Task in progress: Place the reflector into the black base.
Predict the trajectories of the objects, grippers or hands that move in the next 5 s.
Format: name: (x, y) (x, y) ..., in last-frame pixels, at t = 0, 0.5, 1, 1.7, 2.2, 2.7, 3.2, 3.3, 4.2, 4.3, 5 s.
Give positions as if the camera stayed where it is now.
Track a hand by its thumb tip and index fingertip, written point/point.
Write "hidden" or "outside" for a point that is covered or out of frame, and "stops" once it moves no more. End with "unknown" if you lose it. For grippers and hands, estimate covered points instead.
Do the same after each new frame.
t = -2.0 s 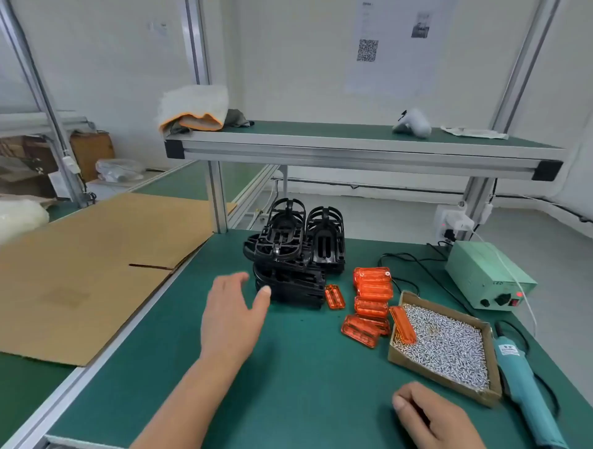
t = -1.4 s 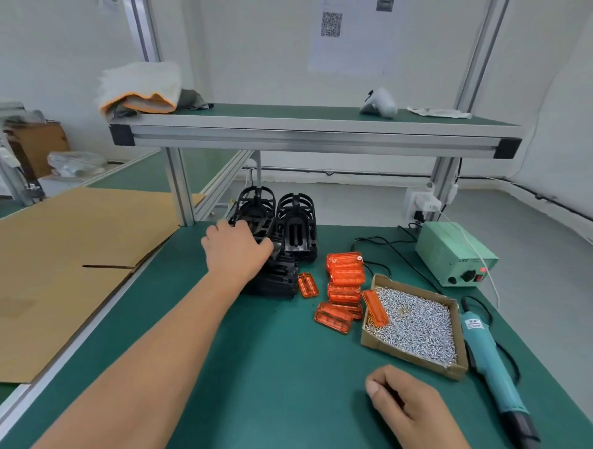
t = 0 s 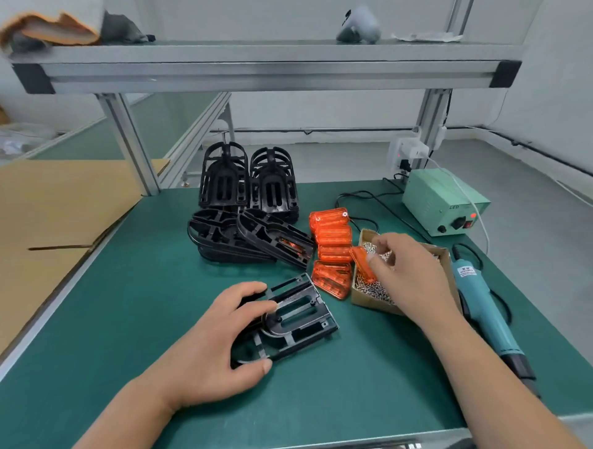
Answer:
black plastic base: (283, 321) (288, 333) (283, 333) (286, 330) (286, 330) (286, 330) (287, 331) (291, 333) stops
orange reflector: (363, 264) (360, 253) (304, 322) (310, 316) (308, 317) (307, 309) (303, 305) (298, 305) (322, 295) (313, 300) (302, 320)
left hand: (268, 361)/(276, 304) (280, 379)/(278, 298) (277, 368)/(275, 299) (276, 366)/(273, 300) (277, 367)/(276, 302) (276, 351)/(278, 303) (271, 328)/(270, 289) (280, 311)/(278, 278) (290, 297)/(294, 282) (279, 294)/(284, 283) (291, 314)/(297, 296)
right hand: (370, 254)/(372, 244) (355, 258)/(356, 241) (307, 324)/(295, 308) (328, 319)/(316, 297) (323, 322)/(314, 302) (324, 308)/(318, 303) (321, 290)/(314, 289) (318, 288)/(312, 284) (321, 278)/(308, 272) (314, 289)/(304, 283) (305, 300)/(309, 299)

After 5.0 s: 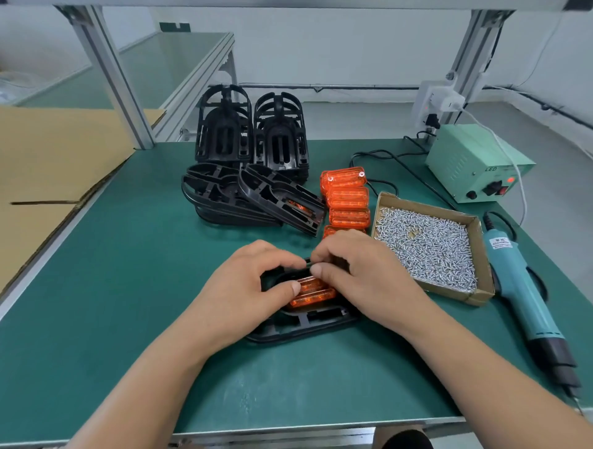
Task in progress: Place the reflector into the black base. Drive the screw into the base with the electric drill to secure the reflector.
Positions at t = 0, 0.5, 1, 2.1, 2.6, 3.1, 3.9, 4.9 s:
black plastic base: (298, 305) (298, 304) (299, 306) (311, 308) stops
orange reflector: (310, 292) (313, 291) (318, 296) (330, 303) stops
teal electric screwdriver: (526, 301) (526, 301) (526, 301) (547, 238) (487, 188) (494, 196) (493, 197) (445, 162)
left hand: (298, 284)/(305, 265) (306, 286)/(310, 271) (305, 291)/(315, 277) (333, 272)/(332, 261) (410, 249)/(396, 246) (399, 241)/(401, 249) (384, 215)/(390, 223) (337, 252)/(330, 241)
right hand: (314, 269)/(319, 268) (329, 280)/(322, 274) (427, 248)/(422, 245) (556, 206)/(516, 212) (459, 169)/(462, 167) (468, 175)/(475, 175) (469, 177)/(473, 176) (436, 136)/(428, 149)

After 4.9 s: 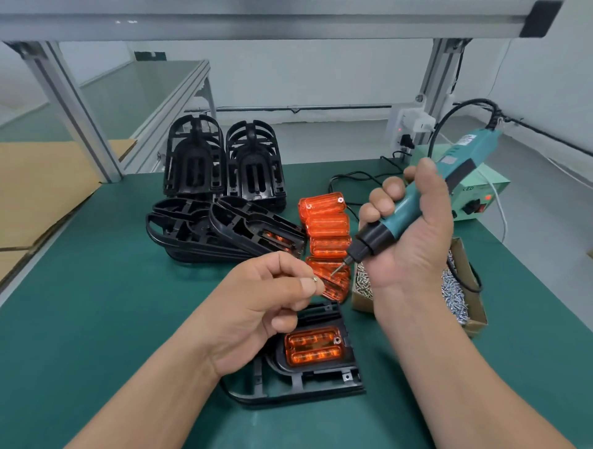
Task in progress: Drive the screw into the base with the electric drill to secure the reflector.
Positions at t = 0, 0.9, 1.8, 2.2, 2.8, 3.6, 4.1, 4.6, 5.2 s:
teal electric screwdriver: (423, 194) (424, 194) (413, 200) (411, 214) (405, 224) (382, 230) (367, 238) (415, 222) (424, 225)
small silver screw: (316, 279) (330, 281) (328, 284) (327, 294) (339, 331) stops
left hand: (318, 294)/(309, 282) (328, 294)/(327, 278) (328, 294)/(325, 280) (323, 284)/(326, 266) (317, 316)/(301, 297) (324, 320)/(300, 300) (322, 321)/(299, 302) (315, 306)/(300, 301) (311, 296)/(319, 292)
right hand: (412, 164)/(404, 178) (408, 171)/(404, 183) (431, 175)/(391, 186) (420, 184)/(393, 197) (398, 209)/(374, 218) (352, 242)/(338, 242) (339, 257)/(329, 258) (405, 215)/(366, 217) (457, 190)/(408, 204)

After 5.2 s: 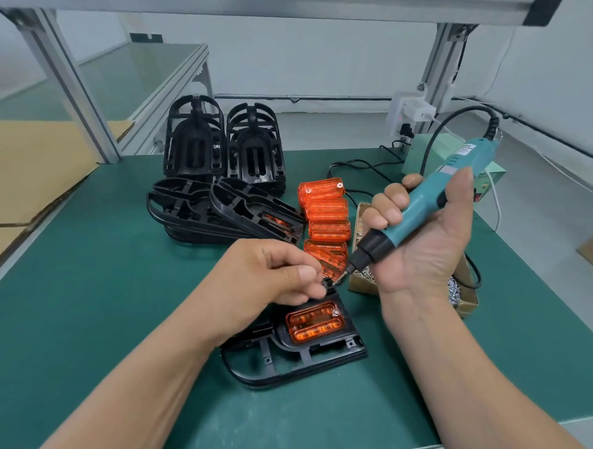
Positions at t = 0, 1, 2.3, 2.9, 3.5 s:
teal electric screwdriver: (423, 204) (430, 196) (419, 203) (372, 210) (354, 207)
small silver screw: (324, 281) (328, 285) (329, 286) (299, 318) (295, 317)
left hand: (310, 274)/(318, 270) (325, 289)/(336, 263) (323, 294)/(336, 266) (285, 316)/(292, 287) (289, 314)/(294, 292)
right hand: (455, 173)/(407, 185) (452, 169)/(401, 183) (442, 172)/(394, 189) (367, 190)/(338, 209) (335, 200)/(314, 215)

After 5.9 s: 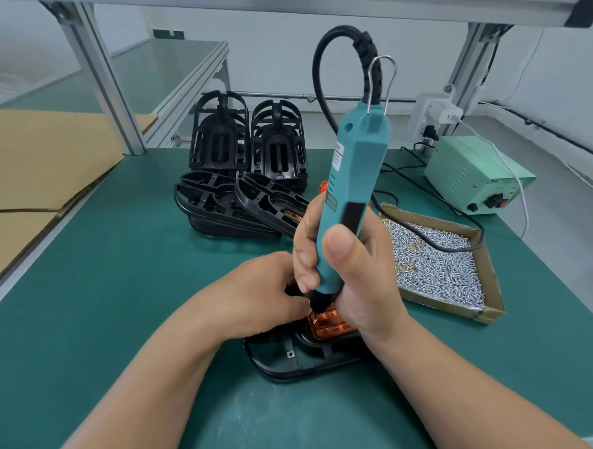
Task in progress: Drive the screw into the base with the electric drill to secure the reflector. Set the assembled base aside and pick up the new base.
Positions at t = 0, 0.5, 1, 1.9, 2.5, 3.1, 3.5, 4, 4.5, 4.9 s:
black plastic base: (312, 334) (312, 335) (315, 332) (208, 303) (129, 212) (149, 209) (138, 203) stops
orange reflector: (334, 322) (334, 322) (334, 322) (234, 298) (147, 209) (167, 207) (171, 203) (161, 204) stops
teal electric screwdriver: hidden hidden (383, 183) (448, 186) (434, 186) (431, 185) (437, 187) (449, 194) (464, 194) (467, 193)
black plastic base: (274, 204) (274, 204) (274, 204) (274, 204) (274, 204) (274, 204) (274, 204) (287, 213) (285, 268) (308, 335)
left hand: (309, 299)/(311, 296) (309, 301)/(311, 295) (311, 301)/(314, 288) (217, 334)/(236, 248) (119, 239)/(137, 182) (139, 231)/(156, 179) (156, 191)/(158, 139) (286, 237)/(303, 220) (309, 315)/(318, 292) (333, 407)/(343, 372)

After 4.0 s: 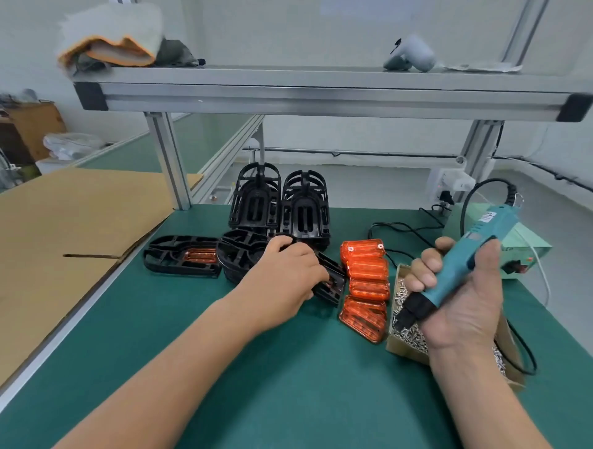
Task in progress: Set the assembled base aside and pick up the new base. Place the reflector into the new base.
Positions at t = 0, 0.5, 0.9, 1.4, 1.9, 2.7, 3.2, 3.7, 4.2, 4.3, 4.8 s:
teal electric screwdriver: (457, 265) (471, 265) (474, 265) (473, 265) (477, 264) (472, 264) (472, 264) (470, 264) stops
black plastic base: (310, 270) (308, 324) (326, 392) (330, 392) (330, 392) (330, 392) (330, 392) (332, 400) (336, 404) stops
orange reflector: (362, 321) (362, 321) (362, 321) (364, 323) (358, 329) (353, 384) (353, 385) (353, 396) (354, 396) (353, 398) (353, 406)
left hand: (309, 292)/(325, 278) (327, 372)/(337, 350) outside/(359, 435) (361, 304)/(370, 290) (346, 315)/(346, 318) (359, 375)/(364, 360) (360, 395)/(369, 378) (365, 398)/(372, 388) (374, 421)/(378, 377) (375, 426)/(379, 379) (367, 411)/(377, 381)
right hand: (488, 240)/(438, 244) (506, 240)/(453, 243) (511, 241)/(458, 243) (506, 241)/(454, 244) (510, 240)/(458, 244) (503, 240)/(452, 245) (503, 240)/(452, 244) (502, 239)/(450, 244) (502, 240)/(449, 245) (502, 239)/(450, 245) (497, 239)/(447, 245)

